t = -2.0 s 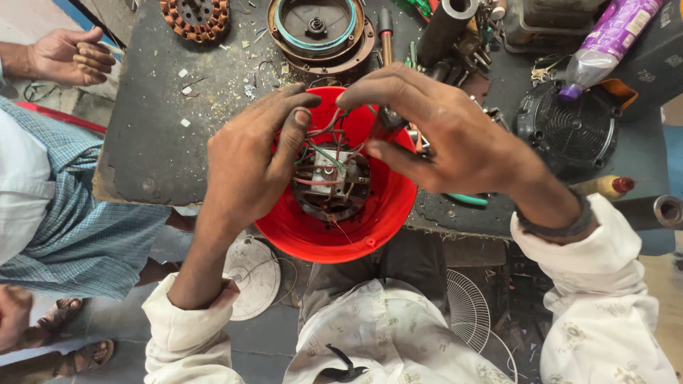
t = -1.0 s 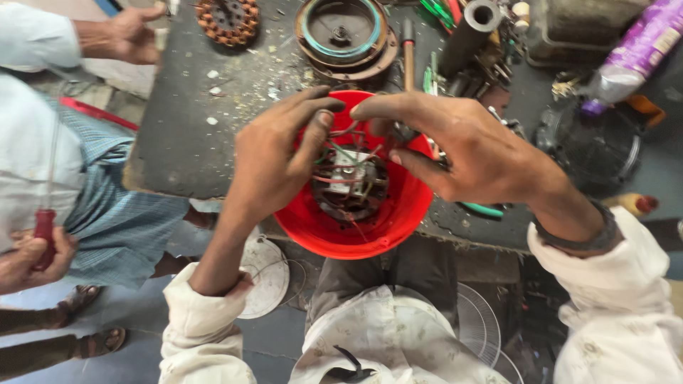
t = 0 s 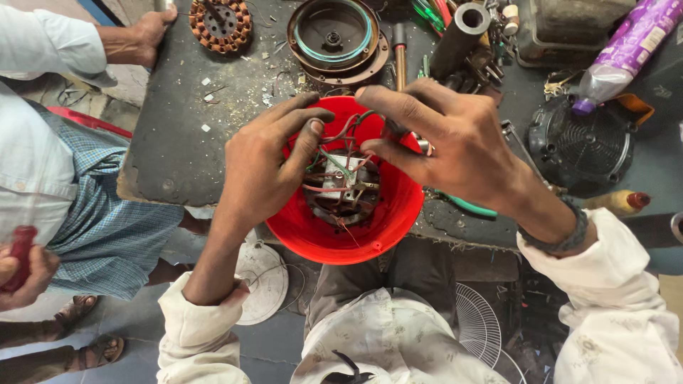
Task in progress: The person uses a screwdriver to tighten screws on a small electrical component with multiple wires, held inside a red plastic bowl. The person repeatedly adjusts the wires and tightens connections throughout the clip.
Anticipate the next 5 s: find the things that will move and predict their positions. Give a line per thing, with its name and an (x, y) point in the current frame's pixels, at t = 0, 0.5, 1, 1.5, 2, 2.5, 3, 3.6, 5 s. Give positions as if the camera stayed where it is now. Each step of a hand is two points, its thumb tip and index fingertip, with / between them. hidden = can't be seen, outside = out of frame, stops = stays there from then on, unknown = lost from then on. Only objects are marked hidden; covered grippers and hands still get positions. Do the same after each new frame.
red screwdriver with black-taped handle end: (391, 132) (393, 126) (392, 134) (382, 142) (391, 139) (401, 136) (386, 132) (376, 128) (384, 115)
left hand: (317, 125)/(324, 112) (320, 127)/(324, 112) (317, 113)/(321, 91) (298, 112)/(315, 93) (292, 125)/(313, 100) (294, 125)/(313, 103) (383, 161)/(376, 99) (375, 160)/(375, 115) (392, 147)/(377, 119)
right hand: (374, 138)/(368, 84) (374, 151)/(362, 89) (388, 158)/(383, 115) (380, 160)/(370, 124) (380, 154)/(375, 100) (380, 156)/(370, 102) (381, 160)/(414, 89) (404, 171)/(396, 156) (402, 187)/(397, 176)

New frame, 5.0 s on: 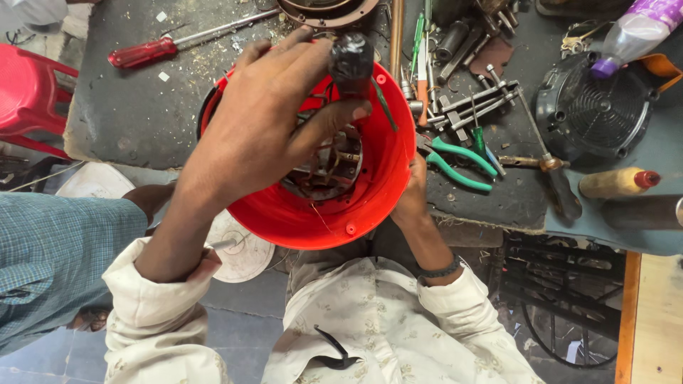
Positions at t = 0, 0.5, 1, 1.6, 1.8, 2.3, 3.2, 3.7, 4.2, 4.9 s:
red plastic bowl housing with wired motor: (307, 149) (305, 160) (301, 157) (302, 150) (304, 148) (305, 153) (314, 151) (317, 147) (314, 146) (323, 157)
red screwdriver with black-taped handle end: (351, 69) (362, 98) (378, 96) (383, 86) (374, 84) (365, 96) (376, 109) (367, 101) (393, 92) (388, 117)
left hand: (361, 113)/(342, 74) (357, 126)/(357, 69) (349, 131)/(340, 39) (341, 129)/(347, 44) (335, 126)/(339, 36) (292, 96)/(296, 34) (285, 89)/(300, 38) (284, 86)/(292, 45) (282, 85)/(295, 45) (279, 98)/(302, 54)
right hand: (384, 157)/(379, 144) (371, 125)/(360, 70) (354, 116)/(332, 57) (358, 108)/(352, 29) (349, 113)/(325, 38) (352, 116)/(343, 56) (393, 111)/(387, 77) (373, 111)/(356, 69) (387, 125)/(357, 106) (392, 137)/(366, 98)

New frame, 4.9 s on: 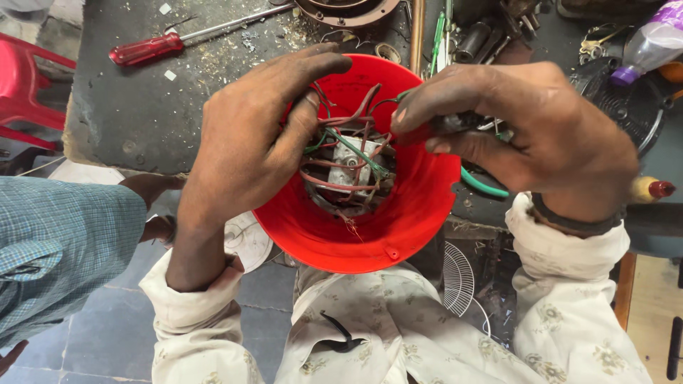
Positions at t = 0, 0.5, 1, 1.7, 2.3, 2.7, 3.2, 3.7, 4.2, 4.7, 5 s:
red plastic bowl housing with wired motor: (353, 164) (349, 161) (352, 171) (339, 171) (338, 160) (348, 156) (346, 161) (353, 154) (360, 163) (355, 167) (333, 171)
red screwdriver with black-taped handle end: (429, 128) (420, 83) (394, 141) hidden hidden hidden hidden (420, 118) (432, 107) (424, 158) (670, 141)
left hand: (310, 103)/(335, 58) (303, 97)/(330, 53) (306, 103)/(333, 59) (295, 100)/(322, 58) (291, 89)/(323, 55) (297, 95)/(331, 59) (296, 97)/(329, 65) (302, 98)/(333, 66) (306, 109)/(338, 77) (299, 103)/(337, 75) (224, 85)/(242, 60)
right hand: (429, 147)/(409, 109) (388, 95)/(401, 65) (439, 80)/(434, 117) (416, 185)/(397, 198) (402, 142)/(379, 148) (413, 102)/(385, 122) (426, 193)/(415, 215) (435, 30)/(402, 55) (461, 43)/(423, 75) (461, 98)/(429, 105) outside/(634, 179)

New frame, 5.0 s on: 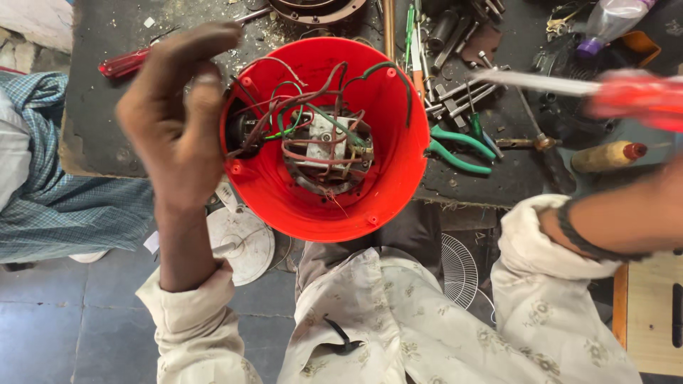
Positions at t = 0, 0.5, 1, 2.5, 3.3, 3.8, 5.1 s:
red screwdriver with black-taped handle end: (614, 94) (558, 141) (542, 132) (475, 103) stops
long screwdriver with black and amber handle: (543, 143) (543, 143) (543, 143) (541, 151) (585, 144) (462, 317) outside
left hand: (205, 74)/(221, 50) (178, 119)/(180, 104) (181, 123)/(179, 104) (234, 96)/(233, 97) (211, 77)/(210, 67) (387, 351)/(444, 332) outside/(116, 362)
right hand: (646, 128)/(597, 140) (678, 131)/(640, 147) (577, 138)/(606, 123) (531, 178)/(553, 161) (564, 176)/(590, 161) (502, 272)/(512, 250) (520, 331)/(513, 308)

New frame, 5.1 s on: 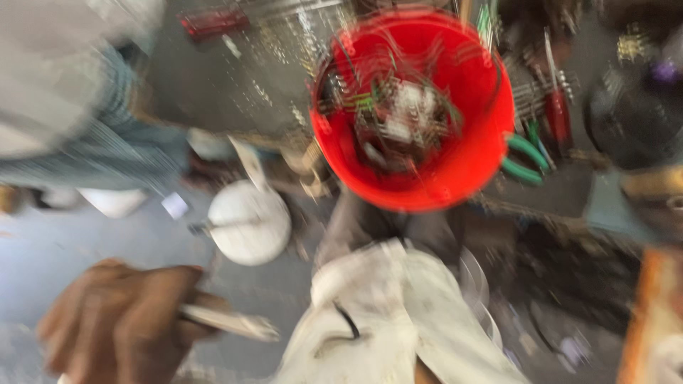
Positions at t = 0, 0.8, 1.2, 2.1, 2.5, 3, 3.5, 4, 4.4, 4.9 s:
long screwdriver with black and amber handle: (219, 318) (365, 216) (368, 248) (663, 26) (653, 79) (611, 137) (549, 98) (562, 93) (544, 62) (492, 63)
left hand: (251, 304)/(215, 272) (202, 206)/(197, 183) (265, 227)/(258, 208) (317, 77)/(319, 58) (302, 59)/(295, 55) (287, 15)/(289, 14) (338, 65)/(347, 62) (341, 76)/(353, 76) (321, 96)/(335, 112) (360, 119)/(375, 107)
right hand: (556, 340)/(554, 315) (389, 248)/(400, 203) (382, 271)/(402, 221) outside outside outside outside outside (635, 142)/(626, 91) (498, 91)/(503, 23)

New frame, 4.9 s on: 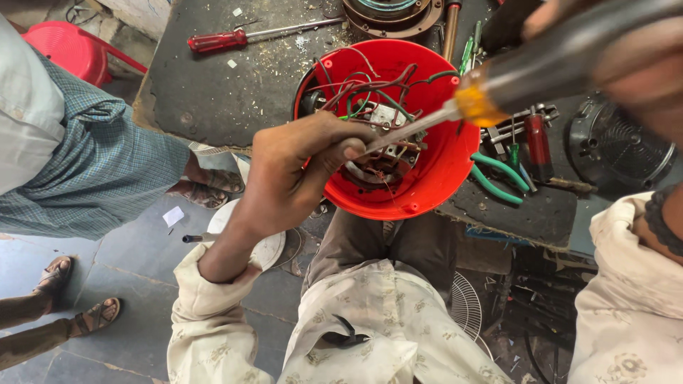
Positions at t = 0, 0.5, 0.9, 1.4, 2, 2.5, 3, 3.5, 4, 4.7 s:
red plastic bowl housing with wired motor: (386, 129) (386, 129) (388, 116) (398, 116) stops
long screwdriver with black and amber handle: (464, 105) (389, 112) (409, 154) (386, 154) (386, 143) (385, 135) (381, 136) (380, 137) (377, 137) (376, 146)
left hand: (350, 144)/(364, 133) (328, 140)/(331, 126) (326, 159)/(324, 141) (338, 175)/(338, 154) (346, 173)/(347, 153) (352, 168)/(354, 151) (357, 173)/(356, 153) (357, 173)/(356, 153) (354, 172)/(352, 155) (355, 178)/(352, 158)
right hand: (469, 132)/(474, 69) (414, 112)/(421, 22) (442, 165)/(427, 109) (402, 179)/(392, 117) (403, 171)/(404, 107) (393, 166)/(397, 96) (386, 166)/(386, 98) (383, 165)/(386, 98) (374, 162)/(376, 101) (381, 173)/(370, 113)

